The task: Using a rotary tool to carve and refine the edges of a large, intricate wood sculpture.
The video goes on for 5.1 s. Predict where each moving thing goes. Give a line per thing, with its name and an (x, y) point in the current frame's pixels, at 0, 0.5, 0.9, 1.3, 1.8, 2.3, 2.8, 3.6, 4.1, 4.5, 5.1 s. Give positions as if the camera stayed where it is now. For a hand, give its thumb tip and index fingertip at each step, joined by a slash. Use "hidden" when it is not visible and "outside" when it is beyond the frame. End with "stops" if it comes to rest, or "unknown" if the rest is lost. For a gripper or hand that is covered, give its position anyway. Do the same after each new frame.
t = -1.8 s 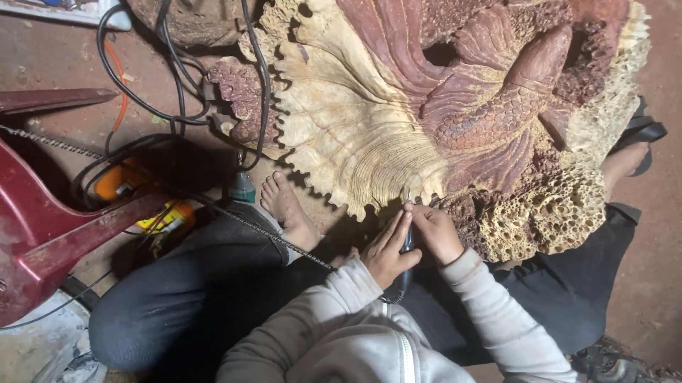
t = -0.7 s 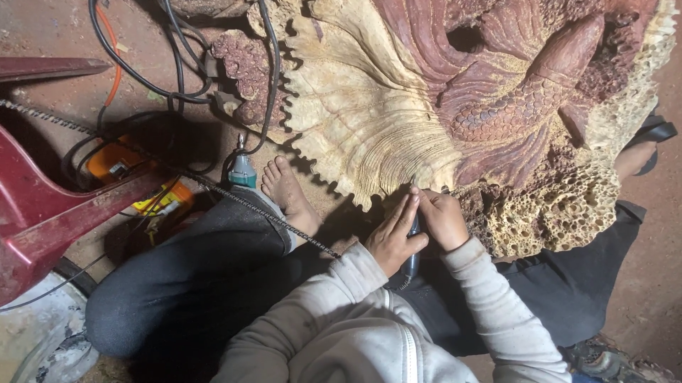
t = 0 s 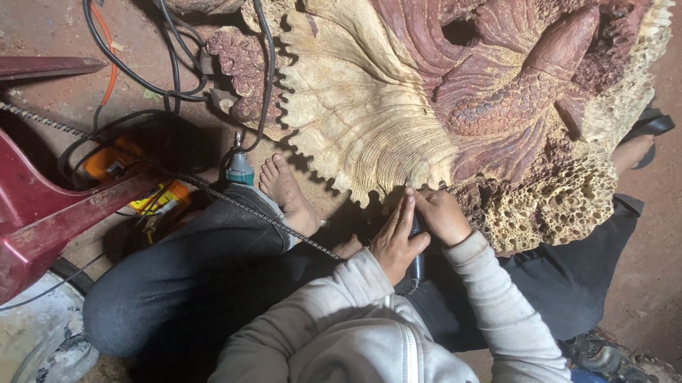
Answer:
dark rotary carving handpiece: (416, 238) (421, 242) (427, 251) (433, 259) (428, 247) (432, 248) (438, 252) (442, 257) (431, 244) (434, 245) (433, 260)
left hand: (426, 229)/(422, 232) (426, 236)/(426, 234) (430, 245)/(430, 241) (447, 252)/(440, 255) (436, 238)/(433, 241) (439, 237)/(435, 239) (444, 238)/(439, 240) (445, 248)/(443, 246) (437, 230)/(433, 233) (438, 233)/(436, 235) (433, 250)/(433, 250)
right hand: (408, 185)/(409, 209) (412, 192)/(415, 216) (416, 201)/(418, 223) (429, 211)/(422, 223) (420, 198)/(414, 215) (418, 194)/(416, 215) (417, 197)/(419, 222) (425, 210)/(421, 226) (418, 190)/(415, 210) (418, 193)/(417, 214) (419, 211)/(416, 227)

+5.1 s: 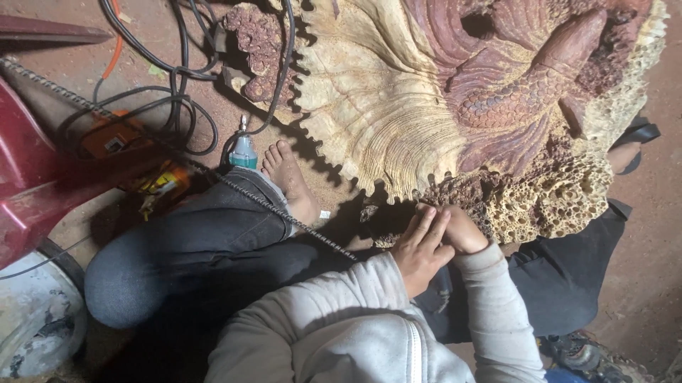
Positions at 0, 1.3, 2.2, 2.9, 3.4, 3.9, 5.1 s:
dark rotary carving handpiece: (439, 259) (368, 248) (362, 269) (380, 263) stops
left hand: (441, 248)/(441, 248) (369, 244)/(368, 217) (380, 257)/(377, 238) (394, 253)/(393, 251) (396, 252)/(395, 249) (394, 254)/(392, 252) (397, 248)/(394, 244)
right hand: (427, 210)/(423, 226) (381, 207)/(372, 221) (375, 219)/(366, 233) (381, 210)/(375, 229) (381, 209)/(377, 227) (382, 212)/(378, 229) (384, 206)/(379, 224)

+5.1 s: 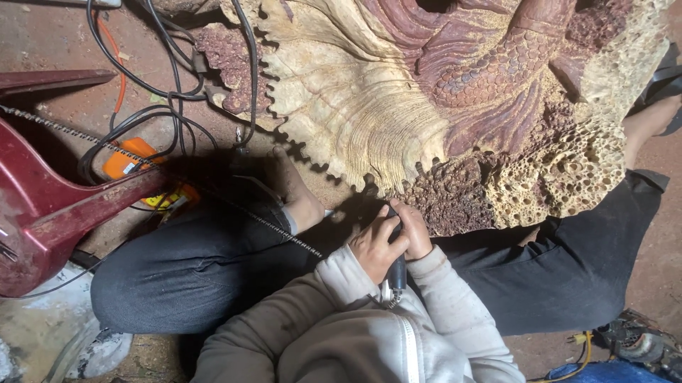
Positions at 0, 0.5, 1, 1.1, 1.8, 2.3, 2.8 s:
dark rotary carving handpiece: (396, 251) (383, 251) (383, 245) (383, 245) (389, 251) stops
right hand: (391, 197)/(388, 215) (393, 200)/(388, 217) (394, 196)/(389, 215) (395, 198)/(390, 215) (398, 200)/(394, 218) (398, 204)/(395, 220) (408, 206)/(397, 217)

